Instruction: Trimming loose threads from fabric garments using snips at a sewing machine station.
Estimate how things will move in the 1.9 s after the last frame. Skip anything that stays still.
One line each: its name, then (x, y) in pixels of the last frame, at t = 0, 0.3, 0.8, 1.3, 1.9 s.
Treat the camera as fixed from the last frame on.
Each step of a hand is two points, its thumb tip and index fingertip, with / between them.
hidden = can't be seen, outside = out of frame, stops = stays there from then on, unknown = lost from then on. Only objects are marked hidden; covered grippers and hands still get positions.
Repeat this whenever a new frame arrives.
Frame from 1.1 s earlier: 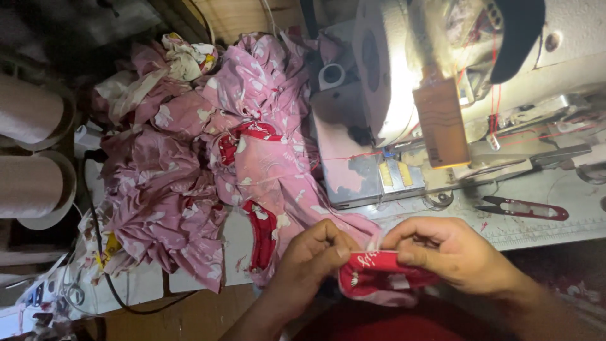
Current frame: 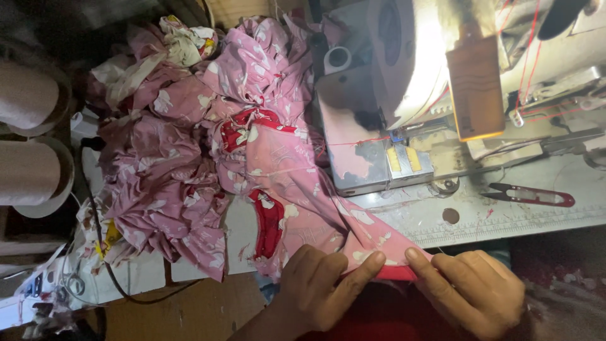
pink and red printed garment: (317, 213) (319, 214) (339, 204) (340, 199) (345, 199)
left hand: (355, 264)/(381, 254) (347, 263)/(364, 254) (364, 119)/(350, 129) (368, 115)/(377, 84) (376, 108)/(372, 69)
right hand: (423, 277)/(413, 254) (422, 277)/(415, 251) (390, 181)/(376, 205) (402, 192)/(405, 221) (403, 218)/(394, 232)

